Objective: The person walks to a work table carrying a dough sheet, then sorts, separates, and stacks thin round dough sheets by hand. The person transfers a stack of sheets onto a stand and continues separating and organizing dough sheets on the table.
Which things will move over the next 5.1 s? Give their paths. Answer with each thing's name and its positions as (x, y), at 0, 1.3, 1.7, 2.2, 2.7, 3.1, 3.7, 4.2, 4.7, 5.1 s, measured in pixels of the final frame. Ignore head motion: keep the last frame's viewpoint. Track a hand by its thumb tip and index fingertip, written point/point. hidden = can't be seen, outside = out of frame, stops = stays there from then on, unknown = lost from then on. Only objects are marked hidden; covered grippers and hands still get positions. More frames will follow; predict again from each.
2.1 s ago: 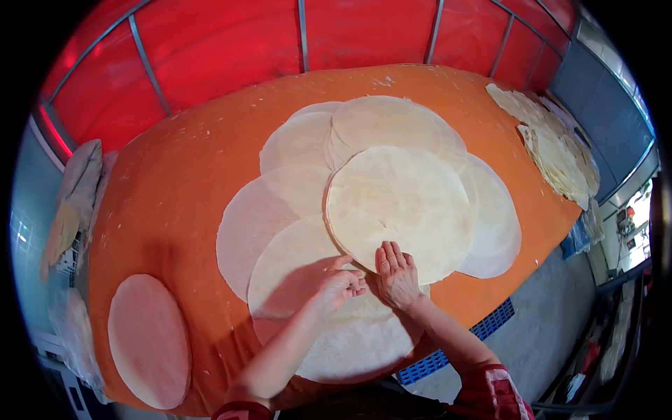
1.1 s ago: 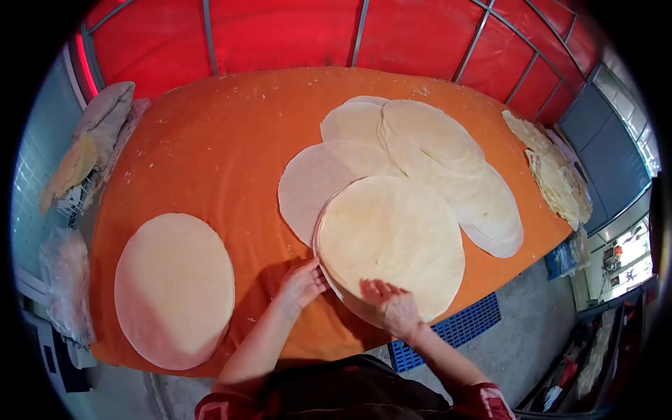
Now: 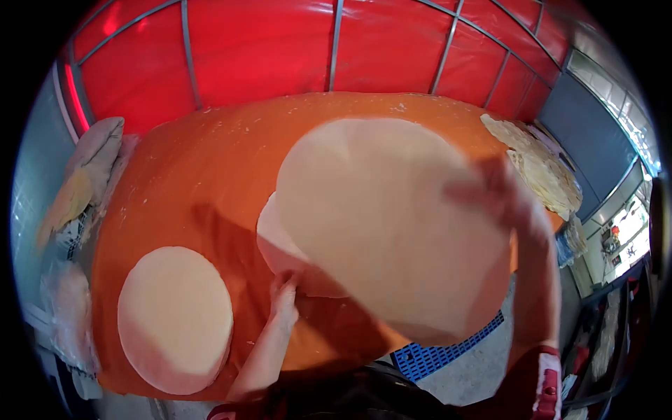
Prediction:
stack of round dough sheets: (391, 226) (319, 235) (351, 181) (336, 268) (240, 269) (168, 325) (175, 313) (200, 273) stops
left hand: (294, 271)/(305, 270) (269, 272)/(275, 266) (285, 258)/(283, 257) (287, 283)/(270, 278) (176, 283)/(155, 266) (140, 367)/(132, 367) (148, 373)/(132, 367) (324, 240)/(312, 209) (511, 197)/(510, 179) (520, 184)/(520, 172)
right hand: (452, 201)/(442, 181) (310, 287)/(308, 266) (410, 127)/(407, 127) (402, 244)/(400, 240) (311, 235)/(306, 220) (196, 270)/(196, 258) (203, 268)/(209, 252) (379, 257)/(378, 246) (453, 267)/(451, 263) (447, 268)/(446, 264)

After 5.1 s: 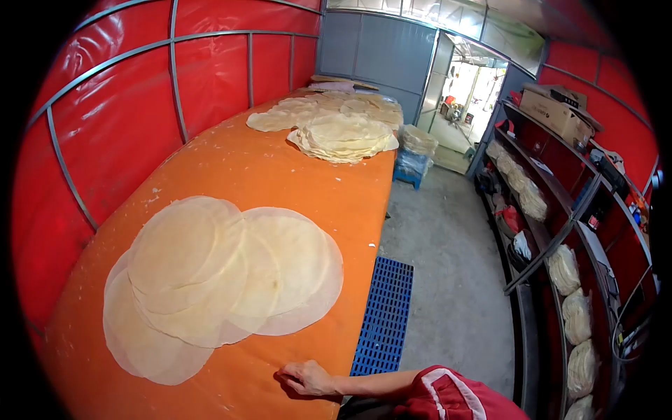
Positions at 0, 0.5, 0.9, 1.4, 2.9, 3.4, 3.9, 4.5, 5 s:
stack of round dough sheets: (187, 244) (187, 244) (185, 249) (152, 212) (183, 259) (153, 223) (183, 262) (176, 241) (183, 262)
left hand: (231, 309)/(225, 273) (77, 377)/(73, 349) (177, 355)/(175, 350) (181, 293)/(182, 290) (158, 313)/(158, 310) (155, 327)/(153, 328) (165, 322)/(166, 327) (155, 319)/(157, 321) (155, 311)/(156, 312)
right hand: (285, 378)/(280, 373) (270, 346)/(263, 341) (206, 267)/(199, 261) (178, 198)/(170, 193) (193, 290)/(182, 282) (161, 226)/(157, 222) (188, 280)/(180, 280) (169, 220)/(169, 223) (181, 287)/(172, 281)

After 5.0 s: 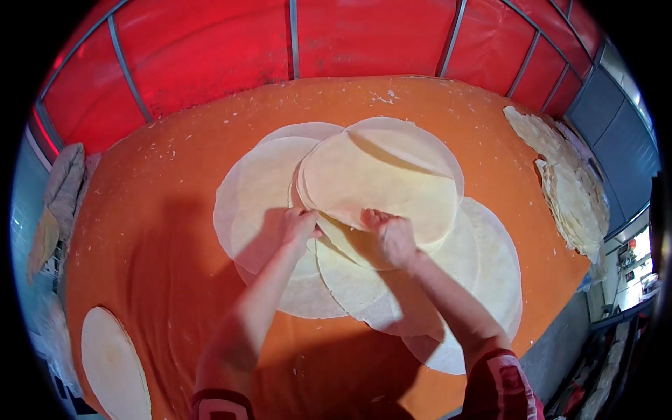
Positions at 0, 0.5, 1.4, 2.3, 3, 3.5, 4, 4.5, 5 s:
stack of round dough sheets: (380, 187) (408, 142) (406, 233) (514, 218) (517, 204) (507, 209) (550, 167) (319, 300) (306, 326)
thin round dough sheet: (410, 134) (410, 134) (410, 134) (410, 134) (410, 134) (413, 172) (487, 191) (270, 400) hidden
left hand: (315, 214)/(315, 215) (323, 238)/(316, 239) (339, 251)/(359, 258) (360, 228)/(359, 226) (353, 172)/(344, 171) (340, 154)/(337, 156) (340, 162)/(347, 169) (258, 357)/(264, 347) (235, 360)/(250, 354)
right hand: (375, 225)/(369, 209) (444, 140)/(439, 139) (420, 279)/(418, 276) (547, 218)/(551, 208) (558, 194)/(565, 186) (553, 203)/(554, 204) (586, 152)/(587, 155) (372, 318)/(361, 311) (321, 392)/(311, 370)

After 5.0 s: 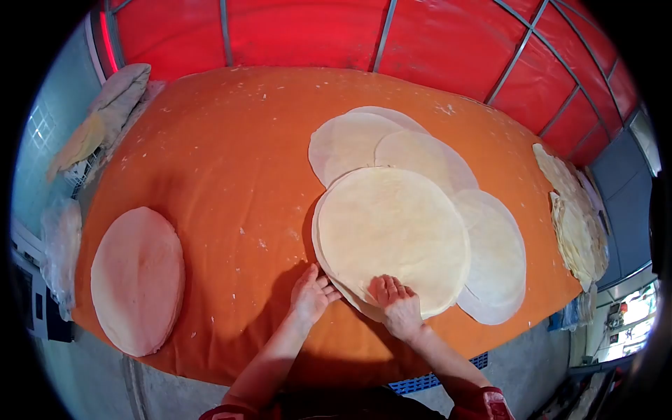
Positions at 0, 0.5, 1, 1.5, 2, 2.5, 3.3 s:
left hand: (316, 265)/(329, 263) (322, 251)/(313, 239) (337, 246)/(314, 228) (318, 255)/(313, 234) (331, 253)/(319, 236) (328, 261)/(315, 233) (342, 241)/(335, 237)
right hand: (386, 305)/(384, 281) (374, 319)/(386, 284) (339, 269)/(360, 244) (353, 275)/(348, 257) (362, 272)/(366, 260) (357, 293)/(360, 271) (346, 290)/(355, 266)

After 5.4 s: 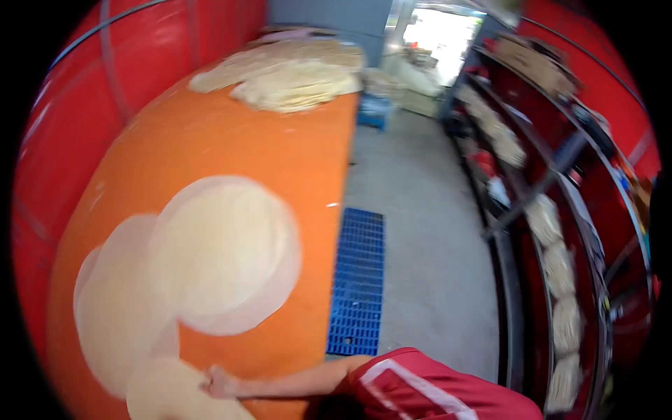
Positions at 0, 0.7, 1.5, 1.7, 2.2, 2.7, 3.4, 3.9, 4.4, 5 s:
stack of round dough sheets: (184, 397) outside outside outside outside outside outside outside hidden hidden
left hand: outside/(183, 418) outside outside outside outside outside outside unknown
right hand: (204, 387)/(204, 383) (194, 376)/(191, 369) (187, 373)/(176, 361) (189, 377)/(169, 361) outside/(170, 412) outside (165, 381)/(160, 372) outside unknown

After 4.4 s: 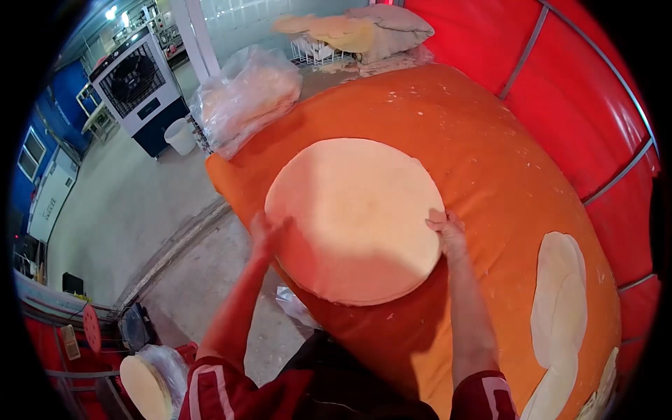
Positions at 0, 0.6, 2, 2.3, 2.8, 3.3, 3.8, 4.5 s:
stack of round dough sheets: (568, 315) (568, 315) (569, 290) (560, 288) (560, 285) (590, 269) (567, 284) (588, 261)
thin round dough sheet: (537, 346) (537, 346) (537, 346) (537, 346) (537, 346) (537, 346) (537, 346) (547, 313)
left hand: (282, 220)/(273, 219) (262, 217)/(256, 201) (544, 278)/(538, 276) (544, 274)/(540, 274) (558, 269)/(554, 270) (554, 276)/(552, 273) (549, 279)/(551, 274) (546, 278)/(542, 278)
right hand: (432, 220)/(439, 206) (447, 239)/(471, 226) (562, 307)/(563, 302) (557, 304)/(558, 300) (551, 301)/(551, 299) (589, 289)/(592, 280) (552, 305)/(562, 297) (599, 298)/(600, 287)

